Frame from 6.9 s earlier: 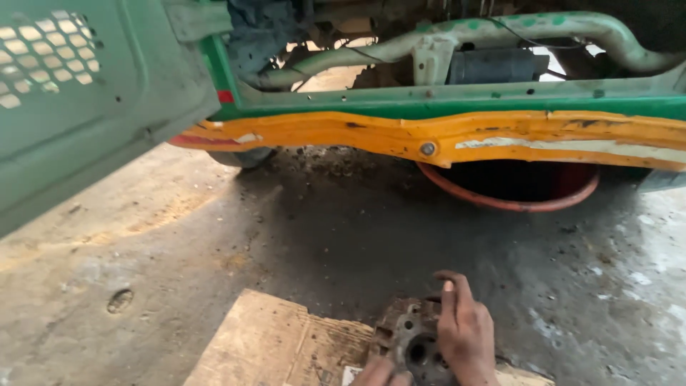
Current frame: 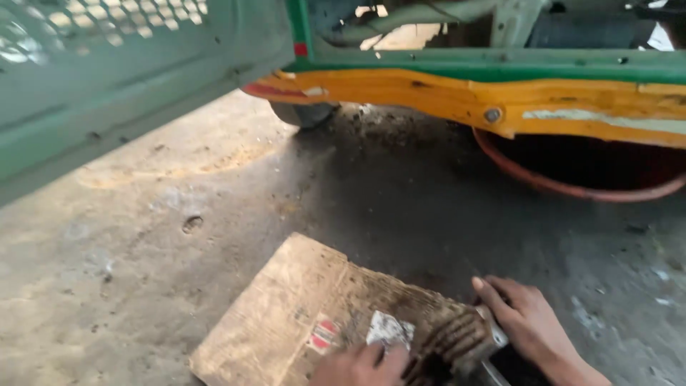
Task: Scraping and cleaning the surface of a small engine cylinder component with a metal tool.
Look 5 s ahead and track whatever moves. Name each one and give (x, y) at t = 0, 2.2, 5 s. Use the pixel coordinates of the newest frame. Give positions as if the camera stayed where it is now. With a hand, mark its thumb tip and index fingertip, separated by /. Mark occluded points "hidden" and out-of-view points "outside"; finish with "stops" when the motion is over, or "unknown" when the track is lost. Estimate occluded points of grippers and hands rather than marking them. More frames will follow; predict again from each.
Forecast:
finned engine cylinder head: (463, 352) outside outside
left hand: (392, 375)/(395, 353) outside unknown
right hand: (480, 290)/(484, 296) (509, 368)/(490, 381) (499, 381)/outside

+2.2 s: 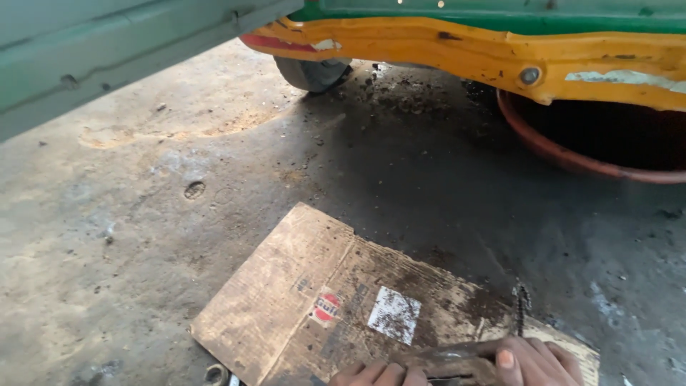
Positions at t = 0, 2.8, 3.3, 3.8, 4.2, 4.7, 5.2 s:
right hand: (507, 341)/(483, 351) (493, 352)/(487, 356) (494, 357)/(485, 354) (500, 354)/(485, 350) (495, 352)/(484, 352) (505, 355)/(490, 347) (503, 360)/(488, 356)

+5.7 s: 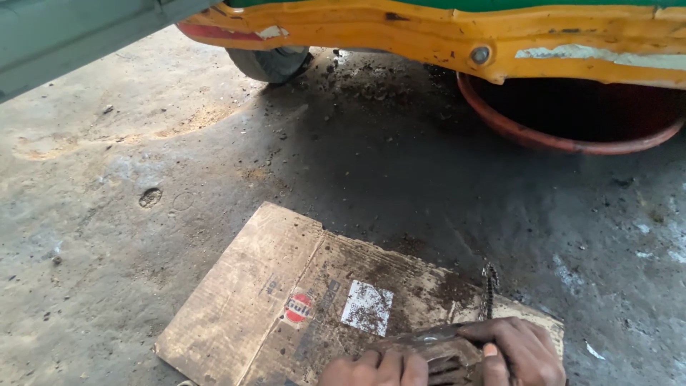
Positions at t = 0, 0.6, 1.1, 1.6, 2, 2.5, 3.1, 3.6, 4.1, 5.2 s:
finned engine cylinder head: (448, 356) (455, 319) (451, 314) (458, 319) (435, 311) (448, 272) (460, 304) (465, 314) (460, 318) (458, 317)
flat metal scraper blade: hidden (313, 331) (367, 264) hidden hidden hidden hidden hidden (372, 264) hidden
left hand: (418, 373)/(400, 355) (283, 336)/(291, 337) (308, 258)/(333, 256) (322, 344)/(321, 333) (318, 287)/(316, 283) (394, 258)/(407, 227) (417, 295)/(428, 260) (406, 277)/(427, 263) (343, 268)/(348, 263) (386, 283)/(406, 262)
right hand: (489, 344)/(472, 332) (509, 256)/(500, 269) (509, 236)/(499, 266) (481, 332)/(476, 270) (475, 322)/(450, 288) (489, 280)/(466, 255) (479, 310)/(464, 274) (473, 339)/(455, 266) (478, 329)/(453, 262) (470, 322)/(450, 268)

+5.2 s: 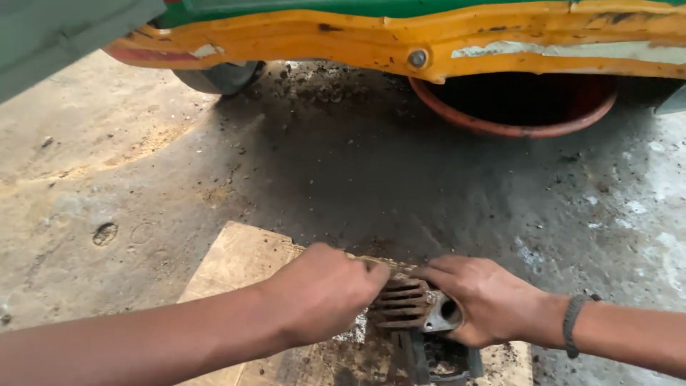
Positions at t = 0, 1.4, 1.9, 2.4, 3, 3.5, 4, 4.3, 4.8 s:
finned engine cylinder head: (427, 322) (427, 314) (423, 281) (412, 272) (414, 277) (407, 272) (416, 270) (415, 270) (407, 264)
left hand: (351, 299)/(370, 274) (348, 284)/(363, 268) (369, 269)/(375, 238) (337, 251)/(354, 218) (337, 250)/(351, 228) (318, 245)/(345, 217) (349, 274)/(353, 238) (348, 257)/(356, 237) (322, 276)/(321, 262)
right hand: (438, 325)/(415, 273) (438, 318)/(414, 268) (426, 281)/(407, 251) (413, 263)/(395, 237) (414, 265)/(393, 236) (415, 268)/(398, 240) (422, 271)/(410, 238) (414, 273)/(403, 246) (423, 263)/(413, 226)

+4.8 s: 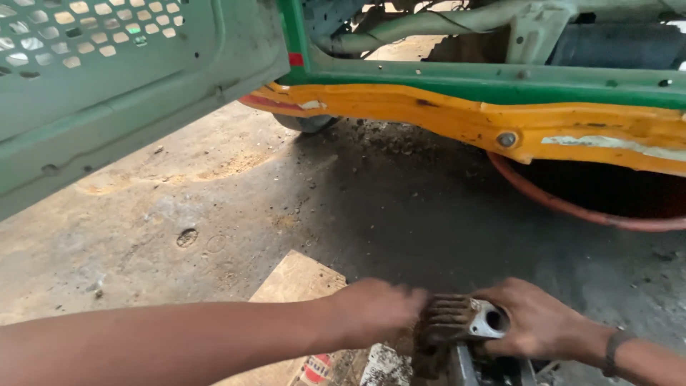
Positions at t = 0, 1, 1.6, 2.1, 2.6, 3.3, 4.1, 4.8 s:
finned engine cylinder head: (469, 339) (475, 348) (474, 350) (483, 358) (483, 362) outside (485, 383) (487, 382)
flat metal scraper blade: hidden (415, 228) (389, 289) (414, 290) (432, 296) (411, 318) (413, 328) (412, 335)
left hand: (384, 332)/(384, 316) (403, 239)/(400, 237) (389, 302)/(382, 293) (421, 300)/(420, 289) (427, 299)/(429, 294) (401, 327)/(400, 313) (407, 336)/(409, 333) (406, 341)/(405, 342)
right hand: (490, 343)/(479, 299) (473, 335)/(475, 300) (478, 345)/(471, 298) (488, 360)/(478, 305) (490, 357)/(486, 314) outside/(494, 339) (508, 385)/(490, 335) (507, 385)/(486, 334)

